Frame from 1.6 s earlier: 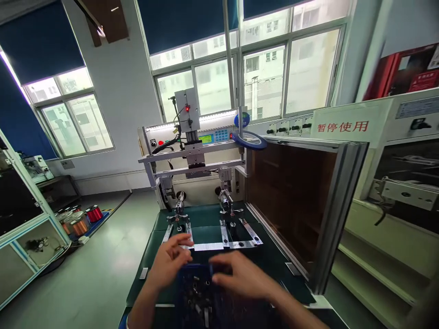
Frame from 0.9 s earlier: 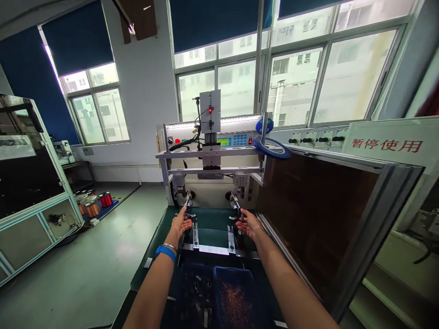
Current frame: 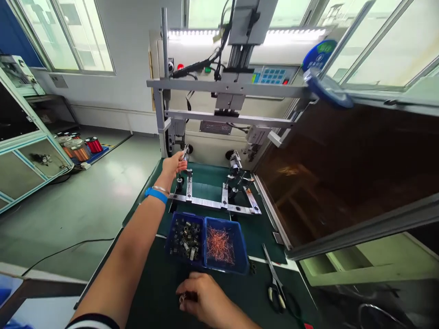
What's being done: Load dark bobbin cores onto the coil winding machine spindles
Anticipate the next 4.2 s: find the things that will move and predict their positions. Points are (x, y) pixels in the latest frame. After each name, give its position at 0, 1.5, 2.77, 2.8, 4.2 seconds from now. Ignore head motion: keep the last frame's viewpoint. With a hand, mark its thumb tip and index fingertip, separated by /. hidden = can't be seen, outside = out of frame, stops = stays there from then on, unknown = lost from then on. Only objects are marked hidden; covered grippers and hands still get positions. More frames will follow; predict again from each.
copper-wound ring coil: (182, 162) (170, 284) stops
dark bobbin core: hidden (194, 247) (240, 175) stops
dark bobbin core: hidden (177, 237) (181, 215) (182, 215) (181, 165)
left hand: (183, 152)/(184, 158) (172, 238)/(179, 238) (185, 217)/(184, 210) (185, 217)/(184, 211) (182, 164)/(180, 162)
right hand: (186, 308)/(176, 295) (195, 251)/(191, 241) (238, 176)/(238, 176) stops

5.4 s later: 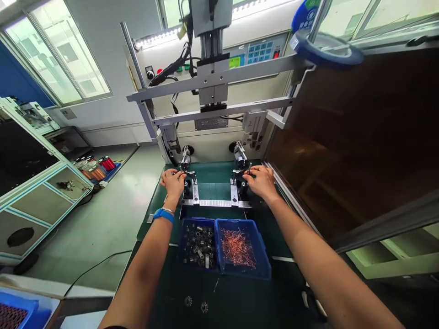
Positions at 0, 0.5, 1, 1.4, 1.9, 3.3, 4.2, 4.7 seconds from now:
dark bobbin core: (245, 174) (247, 175) (245, 175) (245, 176) (245, 174) (244, 183) stops
right hand: (245, 175)/(244, 175) (245, 175)/(245, 175) (245, 175)/(244, 175) (245, 175)/(244, 174) (244, 175)/(244, 176) (223, 246)/(216, 240) (251, 161)/(250, 161) (245, 173)/(248, 172)

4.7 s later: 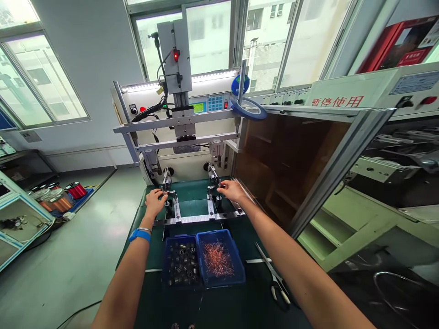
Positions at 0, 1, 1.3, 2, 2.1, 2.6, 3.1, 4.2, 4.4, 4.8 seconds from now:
copper-wound ring coil: (193, 327) (193, 327) (193, 327) outside (204, 316) (202, 262) (199, 272) (183, 259) (194, 267) (195, 270)
left hand: (165, 195)/(165, 194) (104, 319)/(104, 305) (106, 328)/(100, 312) (173, 241)/(169, 228) (179, 245)/(178, 236) (191, 263)/(189, 249) (197, 270)/(193, 270) (182, 253)/(184, 253) (192, 264)/(188, 262) (195, 265)/(190, 263)

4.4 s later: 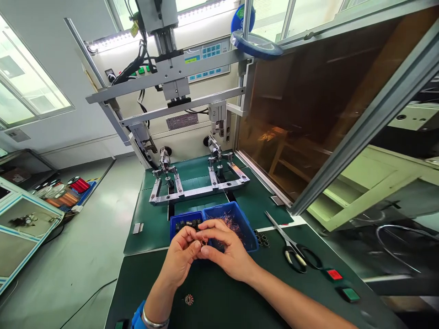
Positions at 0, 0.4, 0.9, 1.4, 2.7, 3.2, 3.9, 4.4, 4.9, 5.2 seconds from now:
copper-wound ring coil: (203, 243) (204, 247) (206, 250) (209, 251) (208, 251) (205, 249) (215, 244) (220, 239) (221, 240) (200, 253)
black-handled scissors: (288, 242) (288, 242) (288, 242) (288, 242) (288, 242) (288, 240) (293, 263) (253, 244) (255, 245) (287, 239)
left hand: (200, 242)/(196, 239) (203, 241)/(198, 240) (205, 246)/(200, 244) (210, 252)/(202, 238) (213, 246)/(217, 257) (208, 242)/(210, 245) (221, 235)/(221, 239) (237, 232)/(228, 237) (238, 234)/(228, 238) (198, 249)/(199, 261)
right hand: (203, 247)/(197, 236) (213, 234)/(209, 228) (207, 240)/(204, 244) (208, 240)/(205, 243) (211, 238)/(212, 244) (289, 246)/(289, 240) (298, 273)/(278, 255) (261, 251)/(247, 242) (259, 250)/(248, 244) (291, 245)/(277, 234)

